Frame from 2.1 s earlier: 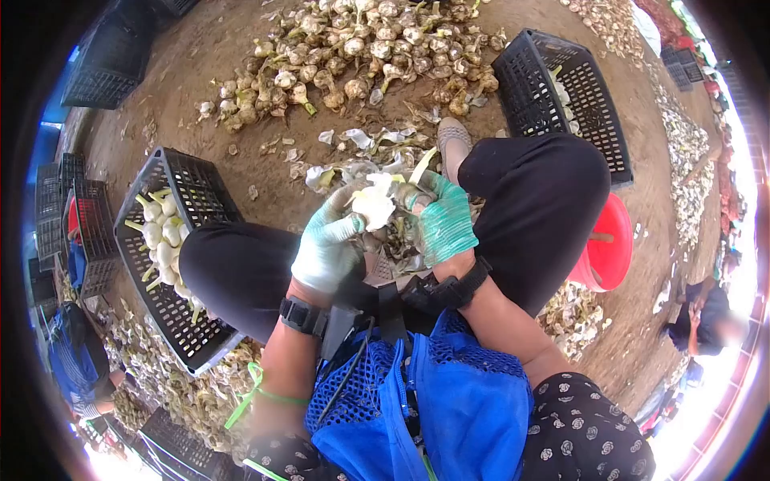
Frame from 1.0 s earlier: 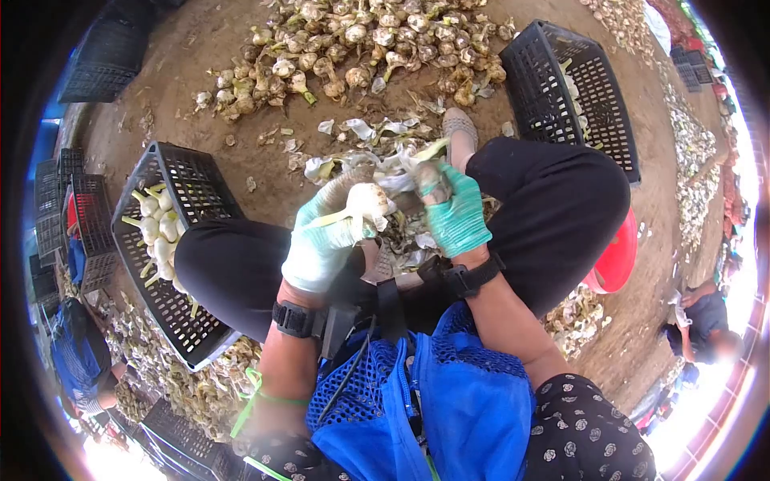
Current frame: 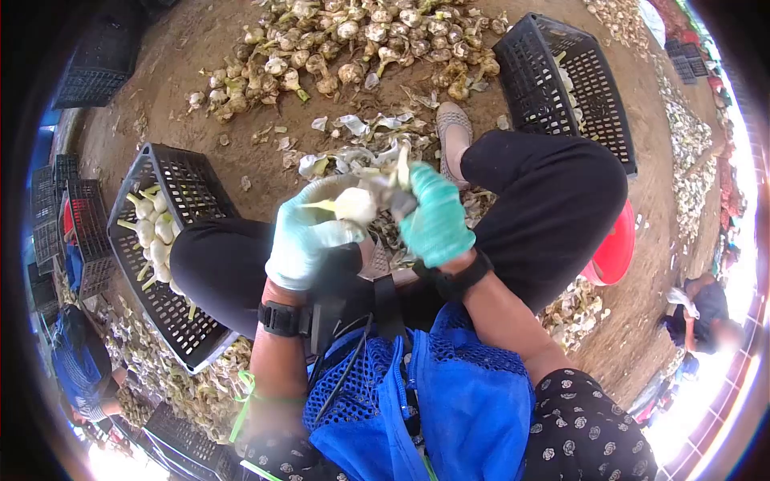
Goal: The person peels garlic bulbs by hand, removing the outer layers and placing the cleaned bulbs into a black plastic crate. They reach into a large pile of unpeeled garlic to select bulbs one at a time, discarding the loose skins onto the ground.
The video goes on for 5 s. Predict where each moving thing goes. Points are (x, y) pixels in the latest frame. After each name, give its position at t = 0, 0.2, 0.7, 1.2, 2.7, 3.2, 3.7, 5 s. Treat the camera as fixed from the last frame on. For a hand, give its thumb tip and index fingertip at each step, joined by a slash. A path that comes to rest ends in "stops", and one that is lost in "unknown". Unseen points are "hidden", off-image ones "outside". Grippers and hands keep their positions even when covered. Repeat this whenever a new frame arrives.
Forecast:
garlic bulb: (355, 206) (359, 206) (367, 208) (369, 184) hidden hidden hidden hidden
garlic bulb: (350, 73) (350, 73) (350, 73) (350, 73) (350, 73) (380, 95) (417, 152) (354, 177)
left hand: (368, 231)/(355, 184) (371, 232)/(353, 182) (373, 231)/(367, 188) (372, 201)/(374, 160) (341, 81)/(333, 64) (384, 72)/(388, 87) (445, 176)/(433, 115) (328, 173)/(343, 160)
right hand: (388, 189)/(396, 177) (422, 162)/(414, 157) (397, 201)/(400, 184) (383, 179)/(384, 171) (452, 120)/(445, 109) (429, 107)/(432, 101) (435, 158)/(434, 132) (394, 188)/(395, 166)

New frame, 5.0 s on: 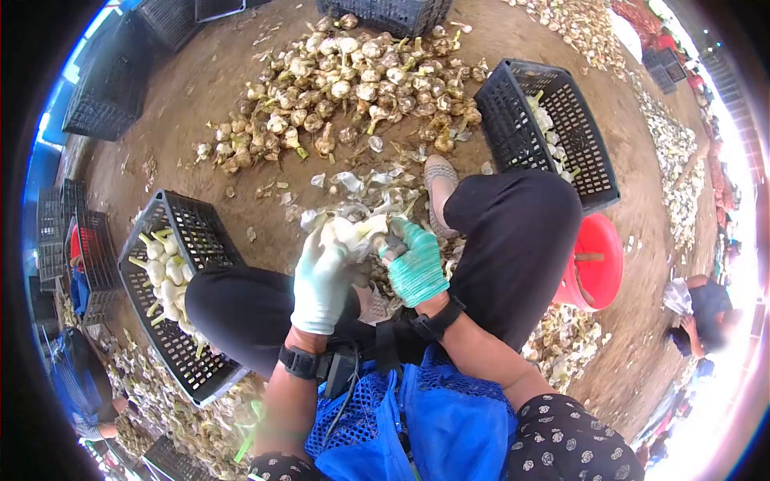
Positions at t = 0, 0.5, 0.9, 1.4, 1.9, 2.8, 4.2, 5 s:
garlic bulb: (349, 238) (339, 240) (347, 251) (333, 241) (341, 267) (311, 259) (327, 264) (325, 270)
left hand: (327, 236)/(339, 224) (331, 243)/(325, 223) (329, 264)/(333, 226) (317, 257)/(321, 226) (333, 277)/(336, 244) (274, 237)/(297, 231) (306, 240)/(316, 240) (306, 244)/(320, 251)
right hand: (383, 247)/(384, 227) (369, 251)/(372, 236) (392, 239)/(387, 226) (364, 246)/(365, 235) (392, 227)/(398, 225) (382, 241)/(378, 223) (351, 261)/(354, 238) (363, 257)/(364, 249)

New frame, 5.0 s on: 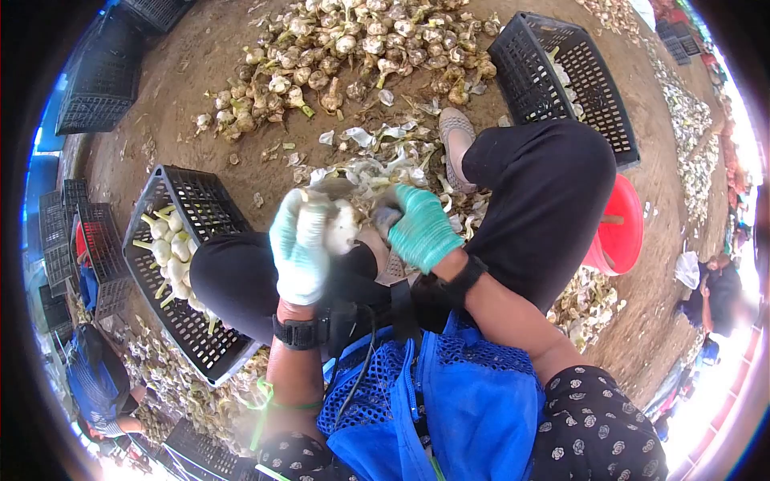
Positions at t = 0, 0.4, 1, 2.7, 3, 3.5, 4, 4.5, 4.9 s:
garlic bulb: (339, 228) (336, 234) (335, 235) (129, 272) hidden hidden hidden hidden hidden
garlic bulb: (332, 101) (332, 101) (332, 101) (332, 101) (332, 101) (341, 103) (399, 152) (357, 185) (335, 236)
left hand: (317, 199)/(333, 206) (309, 195)/(327, 210) (308, 196)/(328, 210) (131, 265)/(131, 225) (261, 119)/(278, 114) (340, 97)/(332, 94) (409, 165)/(396, 126) (370, 204)/(354, 152) (312, 233)/(324, 192)
right hand: (381, 212)/(381, 203) (361, 226)/(366, 206) (376, 226)/(373, 205) (378, 208)/(369, 186) (379, 182)/(373, 173) (399, 145)/(395, 141) (409, 143)/(416, 136) (385, 170)/(383, 157) (354, 208)/(350, 203)

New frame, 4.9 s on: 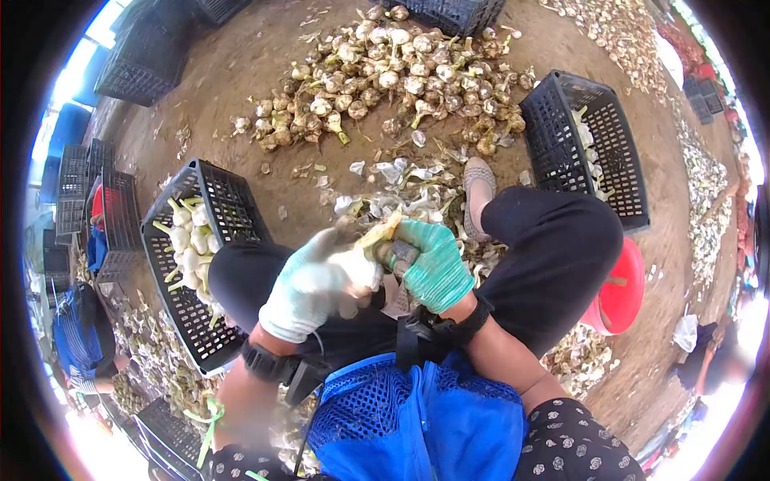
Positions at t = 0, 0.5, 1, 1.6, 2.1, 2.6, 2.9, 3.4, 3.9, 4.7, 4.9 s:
garlic bulb: (359, 267) (389, 237) (389, 227) (382, 226) (383, 220) (387, 228) (389, 228) (381, 216) (390, 224) (375, 208) (428, 185)
left hand: (342, 262)/(355, 227) (367, 229)/(376, 214) (378, 221)/(373, 201) (369, 214)/(381, 209) (373, 202)/(376, 188) (369, 197)/(383, 199) (372, 192)/(391, 198) (357, 190)/(369, 191) (380, 199)/(387, 198) (349, 177)/(372, 183) (400, 160)/(410, 163)
right hand: (380, 246)/(377, 241) (410, 237)/(415, 229) (414, 226)/(417, 226) (412, 227)/(413, 207) (408, 225)/(411, 207) (407, 227)/(407, 210) (409, 228)/(413, 222) (421, 223)/(421, 203) (404, 228)/(406, 217) (397, 218)/(410, 186) (423, 189)/(437, 164)

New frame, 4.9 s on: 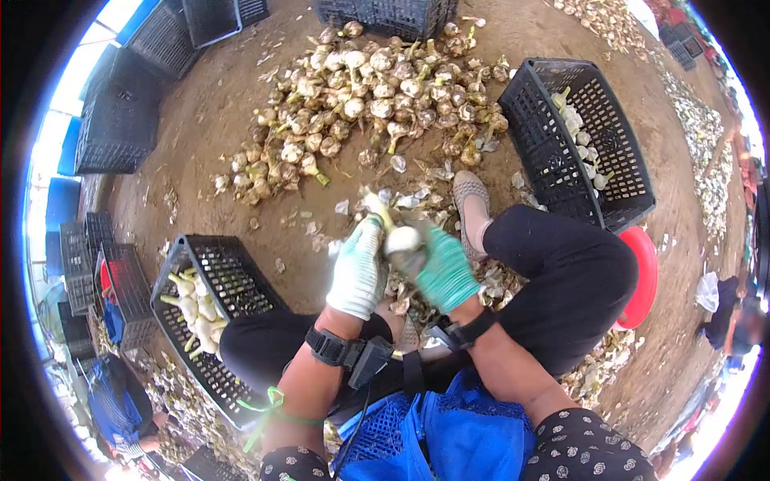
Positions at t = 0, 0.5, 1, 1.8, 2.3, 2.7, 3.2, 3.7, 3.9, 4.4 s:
garlic bulb: (368, 156) (372, 150) (420, 191) (435, 257) (427, 258) (436, 252) (427, 255) (418, 254) (426, 278) (418, 269)
left hand: (370, 221)/(383, 217) (374, 160)/(362, 146) (426, 209)/(419, 180) (442, 286)/(447, 235) (406, 235)/(432, 224) (418, 242)/(424, 222) (438, 270)/(425, 227) (426, 270)/(418, 231) (427, 291)/(422, 236) (421, 275)/(416, 230)
right hand: (397, 251)/(409, 216) (472, 169)/(465, 167) (434, 192)/(442, 190) (454, 250)/(453, 236) (456, 258)/(459, 236) (465, 261)/(464, 240) (458, 252)/(458, 237) (462, 253)/(458, 244) (486, 228)/(476, 215) (445, 263)/(444, 247)

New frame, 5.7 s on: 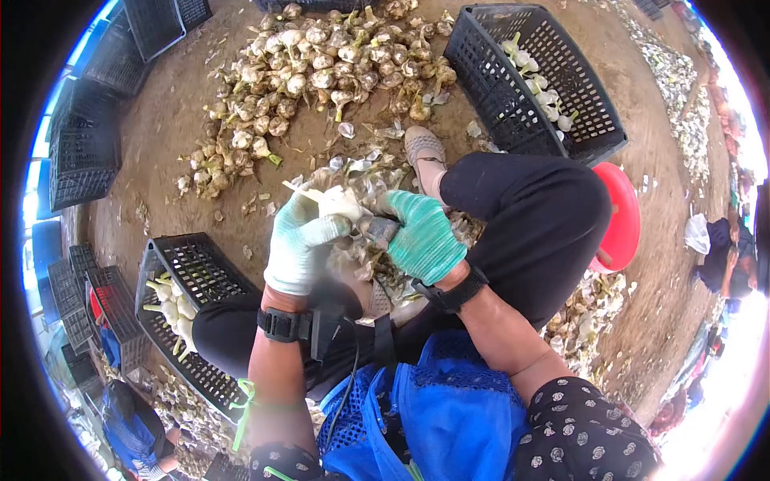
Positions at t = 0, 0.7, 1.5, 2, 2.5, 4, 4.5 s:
garlic bulb: (342, 207) (350, 196) (433, 103) hidden hidden hidden hidden
garlic bulb: hidden hidden hidden (233, 158) (349, 176) (348, 204) (350, 214)
left hand: (345, 221)/(332, 182) (345, 218)/(341, 178) (319, 148)/(318, 139) (246, 153)/(231, 157) (351, 191)/(349, 148) (349, 205)/(351, 166) (358, 223)/(356, 179)
right hand: (373, 222)/(377, 207) (363, 210)/(373, 193) (439, 113)/(429, 107) (363, 137)/(369, 135) (368, 161)/(371, 160) (374, 191)/(373, 183) (370, 200)/(376, 192)

